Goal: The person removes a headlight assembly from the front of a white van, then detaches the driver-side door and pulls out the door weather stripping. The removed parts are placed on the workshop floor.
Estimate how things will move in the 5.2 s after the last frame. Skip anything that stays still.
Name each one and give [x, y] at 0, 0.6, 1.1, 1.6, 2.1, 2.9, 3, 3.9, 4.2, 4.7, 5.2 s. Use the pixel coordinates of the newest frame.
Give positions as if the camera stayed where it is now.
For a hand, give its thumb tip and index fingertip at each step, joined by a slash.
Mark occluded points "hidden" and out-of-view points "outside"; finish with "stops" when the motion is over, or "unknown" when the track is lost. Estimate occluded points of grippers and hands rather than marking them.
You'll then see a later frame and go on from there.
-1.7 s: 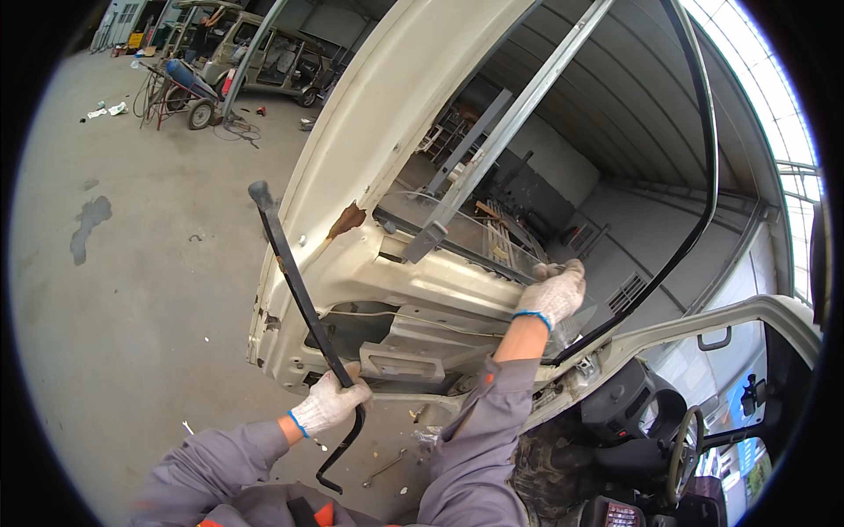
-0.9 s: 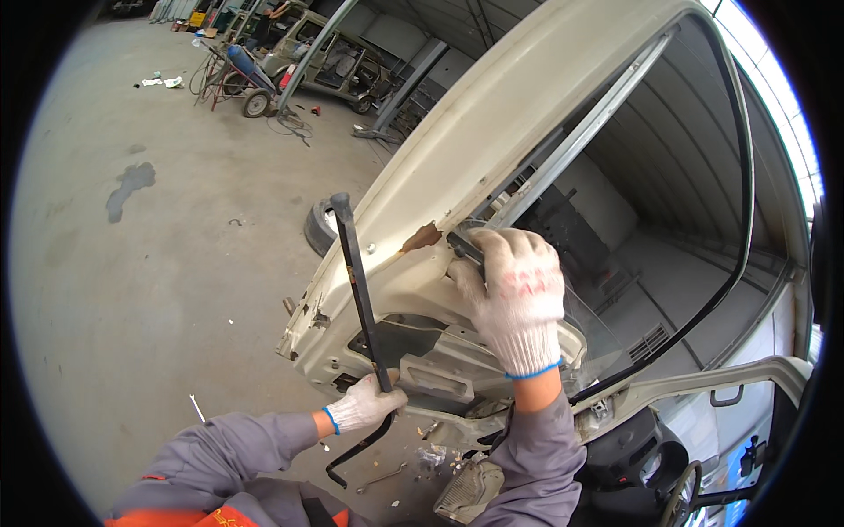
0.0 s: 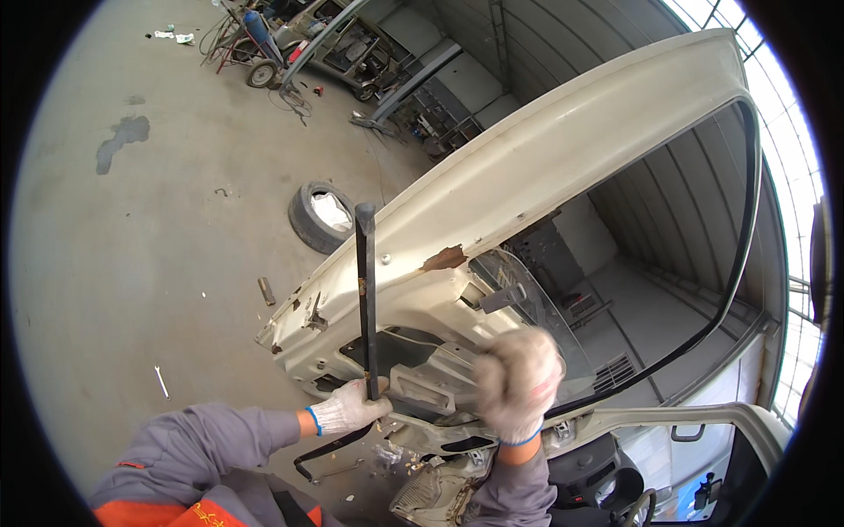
long black rubber weather strip: [371, 369] [351, 368] [365, 372] [353, 376] [346, 377] [340, 378] [341, 379] [342, 378] [341, 379] [318, 416] [368, 448]
left hand: [386, 405]/[377, 404] [382, 404]/[372, 405] [387, 407]/[375, 406] [381, 407]/[368, 406] [381, 402]/[383, 394] [379, 401]/[381, 390] [378, 400]/[379, 388] [379, 402]/[379, 393] [379, 402]/[380, 391] [368, 430]/[366, 378] [414, 456]/[406, 419]
right hand: [471, 352]/[486, 346] [537, 342]/[548, 328] [543, 345]/[545, 337] [540, 339]/[540, 332] [555, 351]/[556, 338] [552, 336]/[548, 334] [552, 332]/[547, 329] [540, 338]/[540, 329] [542, 328]/[541, 323] [544, 324]/[553, 322] [538, 332]/[538, 324]

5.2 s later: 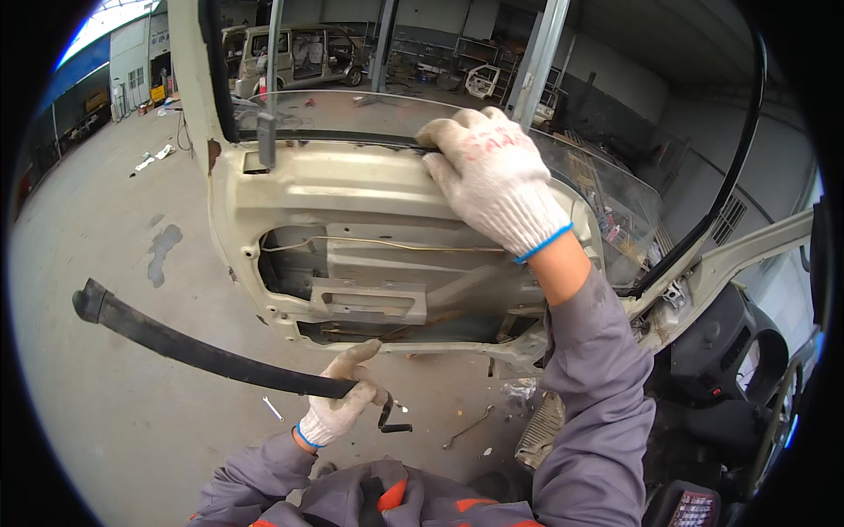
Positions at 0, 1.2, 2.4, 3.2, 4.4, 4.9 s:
long black rubber weather strip: [311, 385] [289, 366] [269, 361] [286, 374] [302, 385] [265, 392]
left hand: [374, 387]/[370, 342] [340, 355]/[300, 315] [321, 357]/[312, 333] [330, 368]/[325, 349] [343, 374]/[340, 357] [281, 379]/[282, 365]
right hand: [429, 152]/[438, 144] [446, 151]/[457, 144] [422, 181]/[409, 142] [391, 268]/[397, 254] [475, 137]/[479, 137] unknown

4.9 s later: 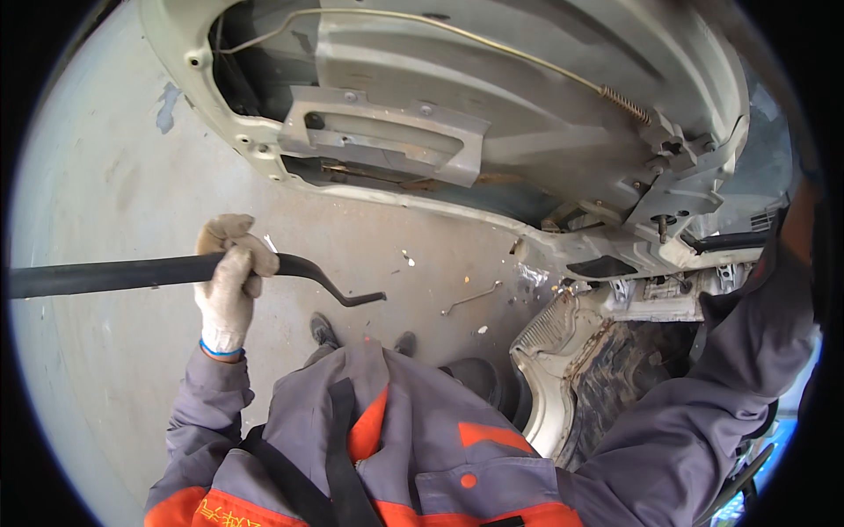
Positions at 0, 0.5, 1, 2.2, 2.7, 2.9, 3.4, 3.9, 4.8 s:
long black rubber weather strip: [218, 266] [203, 262] [210, 240] [276, 282] [258, 285] [269, 299] [231, 283] [215, 312] [184, 287]
left hand: [239, 248]/[247, 223] [206, 241]/[212, 219] [152, 230]/[157, 226] [197, 235]/[207, 235] [187, 246]/[184, 257] [214, 294]/[220, 261] [209, 292]/[200, 287] [207, 330]/[196, 332] [183, 299]/[172, 302]

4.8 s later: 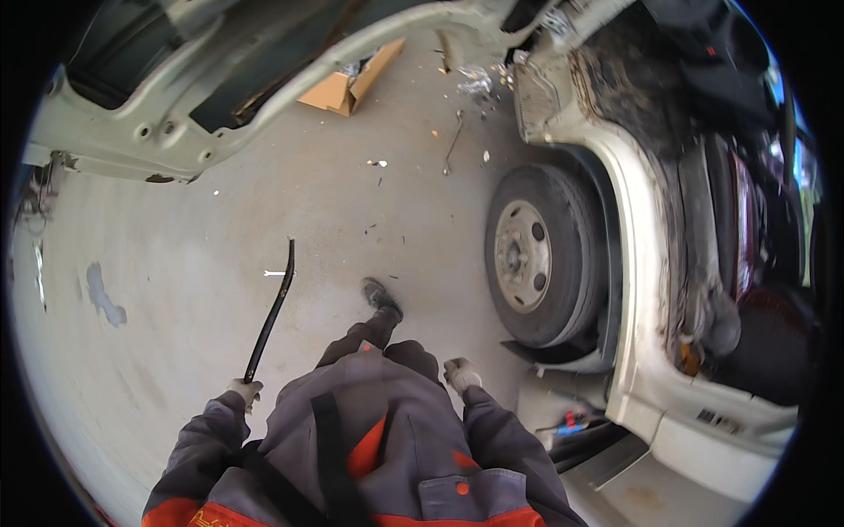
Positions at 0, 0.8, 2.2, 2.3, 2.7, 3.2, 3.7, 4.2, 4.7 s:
long black rubber weather strip: [251, 373] [245, 300] [386, 319] [393, 314] [431, 319] [418, 323] [393, 216] [519, 245] [612, 285]
left hand: [260, 383]/[257, 396] [250, 320]/[239, 330] [397, 309]/[391, 315] [402, 297]/[399, 302] [434, 284]/[432, 289] [428, 291]/[425, 298] [395, 237]/[382, 242] [415, 232]/[406, 219] [377, 229]/[365, 216]
right hand: [445, 362]/[447, 364] [423, 371]/[417, 381] outside outside outside outside [555, 57]/[542, 24] [604, 250]/[616, 240] [641, 335]/[650, 328]

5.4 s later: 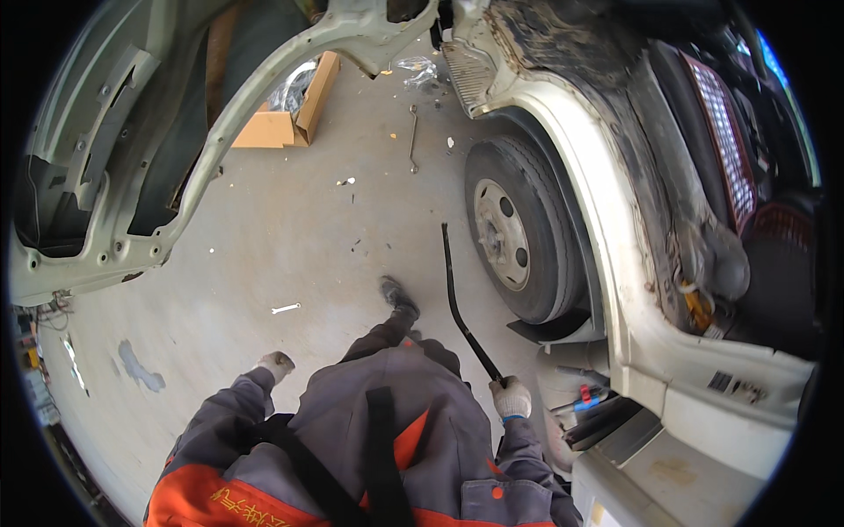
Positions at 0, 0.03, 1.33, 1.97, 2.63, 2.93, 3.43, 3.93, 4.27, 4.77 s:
long black rubber weather strip: [491, 369] [488, 375] [340, 394] [315, 358] [242, 348] [237, 347] [225, 347] [220, 342] [204, 329] [174, 356]
left hand: [290, 364]/[289, 366] [289, 368]/[290, 370] [213, 389]/[215, 389] [219, 401]/[222, 402] [168, 342]/[172, 344] [160, 333]/[163, 335] [158, 320]/[160, 322] [159, 302]/[161, 302] [160, 281]/[168, 277] [140, 271]/[148, 264]
right hand: [493, 383]/[503, 385] [490, 389]/[500, 391] [340, 406]/[351, 407] [310, 367]/[321, 367] [236, 353]/[242, 363] [229, 352]/[238, 361] [217, 352]/[225, 360] [215, 368]/[223, 369] [216, 399]/[220, 393] [243, 465]/[248, 460]

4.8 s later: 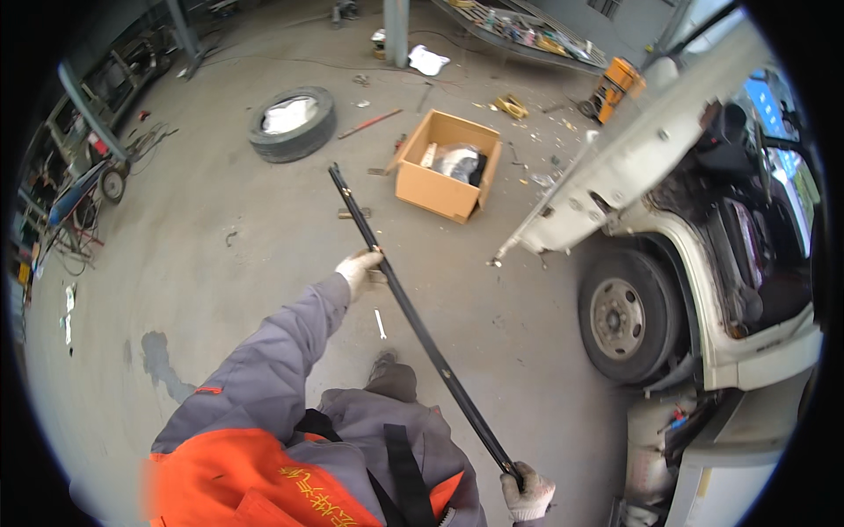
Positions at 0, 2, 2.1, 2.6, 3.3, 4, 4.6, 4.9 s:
long black rubber weather strip: [435, 356] [415, 414] [422, 412] [471, 390] [596, 379] [648, 393] [659, 394] [662, 394]
small metal retaining clip: hidden [516, 326] [527, 328] [604, 279] [676, 293] [666, 385] stops
left hand: [376, 256]/[381, 254] [374, 420]/[385, 426] [380, 416]/[390, 420] [452, 416]/[444, 419] [595, 354]/[586, 361] [654, 429]/[635, 363] [670, 423]/[648, 363] [672, 421]/[649, 361]
right hand: [506, 475]/[519, 464] [514, 331]/[515, 331] [524, 328]/[526, 328] [603, 283]/[603, 271] [677, 298]/[672, 287] [666, 383]/[673, 374] stops

